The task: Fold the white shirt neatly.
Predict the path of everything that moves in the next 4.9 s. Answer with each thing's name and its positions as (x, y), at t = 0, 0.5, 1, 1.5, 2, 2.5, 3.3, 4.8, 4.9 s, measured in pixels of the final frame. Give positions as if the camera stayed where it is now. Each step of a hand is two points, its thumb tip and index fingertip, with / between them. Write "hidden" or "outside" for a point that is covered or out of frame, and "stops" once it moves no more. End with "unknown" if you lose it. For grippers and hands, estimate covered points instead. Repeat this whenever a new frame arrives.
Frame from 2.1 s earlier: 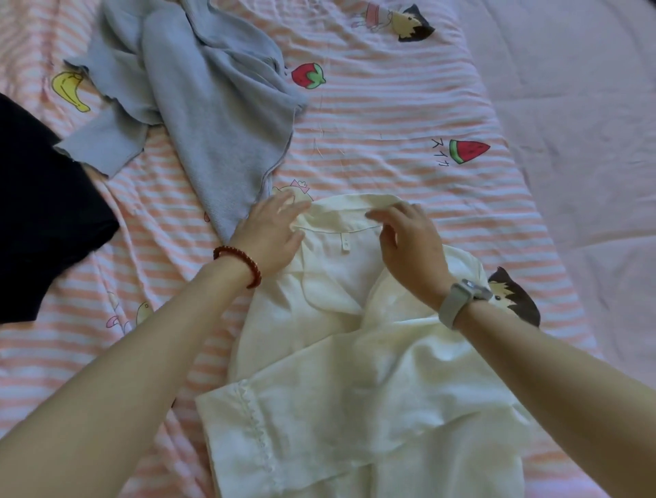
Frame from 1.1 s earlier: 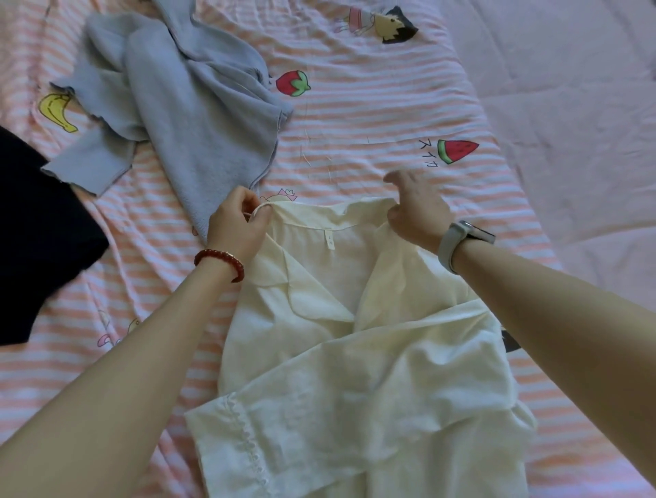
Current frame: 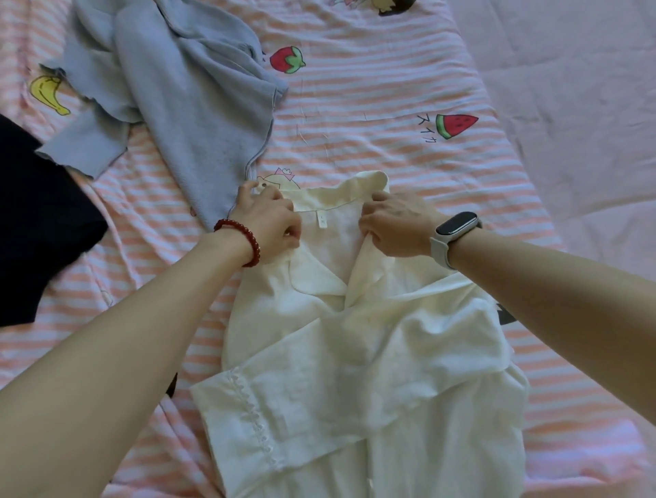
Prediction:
white shirt: (364, 365) (372, 389) (365, 429) (368, 429) (332, 457) (321, 468) (342, 441) (349, 445) (344, 458)
left hand: (301, 230)/(299, 229) (204, 394)/(198, 377) outside (243, 462)/(237, 488) (1, 492)/(3, 465) outside outside (212, 386)/(212, 383) (198, 374)/(198, 374)
right hand: (370, 224)/(356, 226) (301, 430)/(278, 399) (231, 442)/(264, 381) (292, 427)/(296, 425) (211, 468)/(219, 408) outside/(168, 462) outside outside (430, 475)/(433, 484)

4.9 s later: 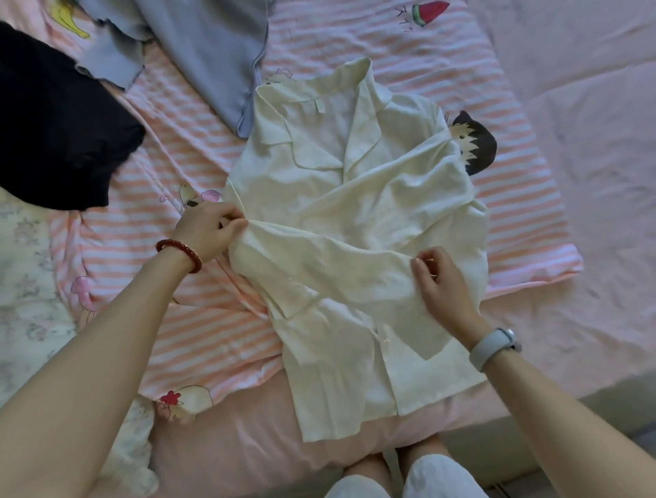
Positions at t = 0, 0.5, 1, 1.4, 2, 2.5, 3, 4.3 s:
white shirt: (354, 257) (364, 255) (365, 244) (364, 246) (363, 250) (362, 245) stops
left hand: (243, 214)/(243, 219) (269, 229)/(247, 223) (245, 188)/(241, 193) (290, 243)/(284, 226) (264, 273)/(263, 275) (343, 260)/(344, 238) (338, 259)/(331, 266) (309, 179)/(298, 173)
right hand: (413, 258)/(415, 262) (475, 199)/(477, 211) (472, 144)/(472, 137) (436, 185)/(427, 169) (451, 179)/(448, 174) (462, 163)/(475, 171) (485, 151)/(474, 153) (474, 137)/(483, 143)

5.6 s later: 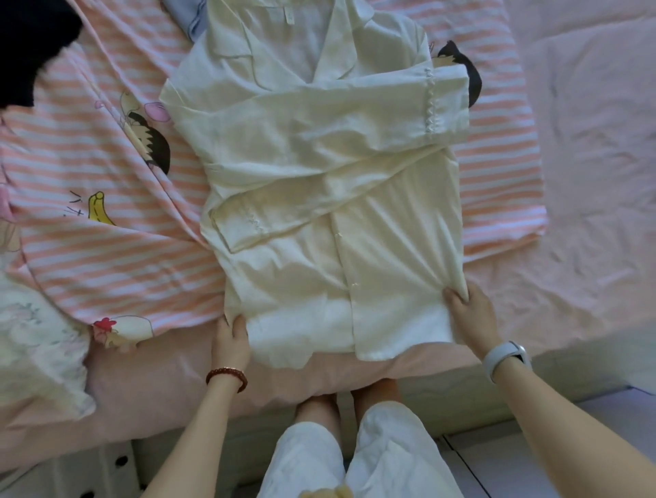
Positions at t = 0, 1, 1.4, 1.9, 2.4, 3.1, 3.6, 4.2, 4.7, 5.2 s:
white shirt: (328, 185) (340, 196) (341, 153) (319, 98) (313, 109) (302, 63) (313, 94) (318, 101) (243, 96) (238, 132)
left hand: (238, 314)/(241, 314) (261, 383)/(259, 378) (186, 245)/(196, 248) (116, 54)/(123, 57) (196, 146)/(188, 148) outside (188, 118)/(149, 107) (200, 157)/(188, 157) (154, 169)/(182, 169) (205, 199)/(192, 204)
right hand: (447, 288)/(445, 286) (499, 310)/(492, 320) (521, 171)/(533, 168) (478, 19)/(482, 6) (447, 83)/(448, 103) outside (450, 52)/(464, 40) (452, 102)/(447, 111) (185, 143)/(173, 98) (235, 69)/(218, 53)

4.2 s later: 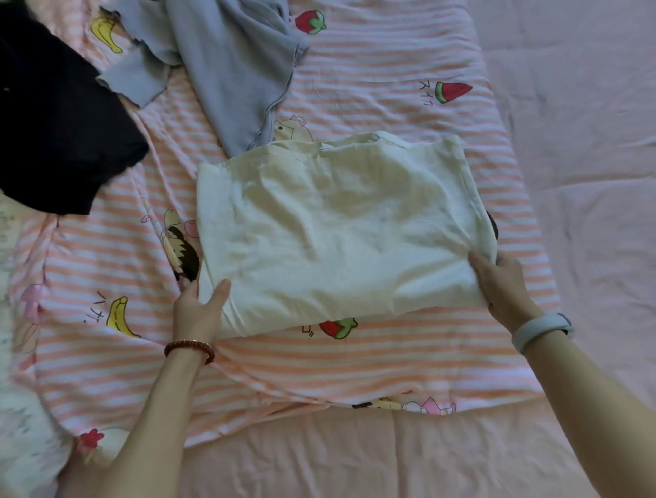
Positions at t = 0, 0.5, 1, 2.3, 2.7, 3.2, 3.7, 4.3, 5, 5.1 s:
white shirt: (343, 234) (275, 241) (264, 252) (269, 253) (276, 257) (270, 257) (274, 262) (265, 258) stops
left hand: (225, 279)/(215, 273) (180, 298)/(206, 299) (222, 320)/(208, 320) (206, 253)/(205, 251) (260, 181)/(245, 162) (241, 186)/(241, 182) (273, 136)/(269, 132) (266, 138)/(266, 137) (256, 142)/(251, 143) (257, 144)/(249, 149)
right hand: (471, 254)/(466, 259) (214, 290)/(212, 245) (271, 213)/(259, 195) (260, 160)/(242, 148) (306, 139)/(302, 131) (320, 138)/(315, 129) (313, 136)/(299, 138) (311, 134)/(300, 144) (301, 142)/(300, 139) (303, 148)/(305, 145)

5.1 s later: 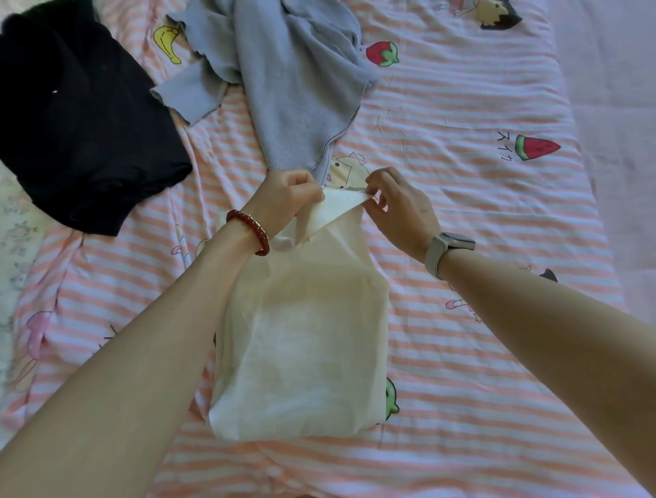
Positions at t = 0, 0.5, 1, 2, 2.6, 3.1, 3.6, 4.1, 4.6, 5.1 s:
white shirt: (302, 320) (303, 317) (305, 317) (304, 310) (305, 309) (309, 306) (302, 374) (301, 395) (303, 398) (297, 415)
left hand: (321, 194)/(312, 200) (312, 213)/(309, 213) (314, 195)/(323, 183) (247, 339)/(205, 319) (269, 234)/(257, 233) (303, 241)/(279, 217) (232, 358)/(272, 323) (238, 433)/(245, 410) (271, 364)/(252, 374) (213, 369)/(202, 360)
right hand: (366, 196)/(367, 193) (370, 201)/(377, 217) (361, 181)/(347, 180) (379, 338)/(393, 313) (365, 191)/(367, 211) (351, 212)/(352, 203) (355, 379)/(340, 372) (359, 483)/(338, 442) (365, 379)/(376, 406) (372, 426)/(381, 400)

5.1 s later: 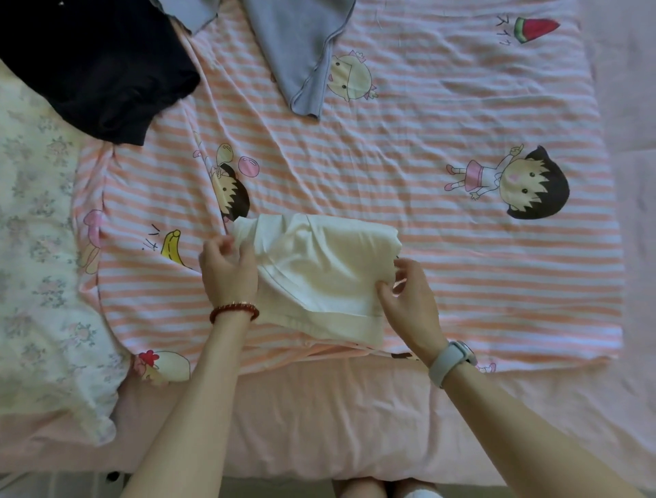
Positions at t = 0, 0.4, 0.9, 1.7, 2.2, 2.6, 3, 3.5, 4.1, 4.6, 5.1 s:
white shirt: (318, 275) (317, 274) (314, 277) (312, 279) (315, 282) (324, 263) (326, 266) (331, 265) (398, 290) (469, 374) outside
left hand: (245, 239)/(234, 236) (277, 211)/(274, 223) (262, 204)/(266, 223) (309, 283)/(309, 250) (281, 270)/(235, 236) (303, 269)/(250, 237) (314, 287)/(278, 253) (290, 259)/(235, 251) (360, 267)/(329, 247) (417, 336)/(409, 322) outside
right hand: (381, 281)/(388, 264) (355, 235)/(357, 214) (374, 246)/(376, 222) (361, 298)/(362, 273) (360, 265)/(374, 255) (395, 226)/(395, 226) (383, 265)/(389, 265) (371, 229)/(383, 213) (451, 270)/(458, 256) (546, 363)/(546, 350) outside

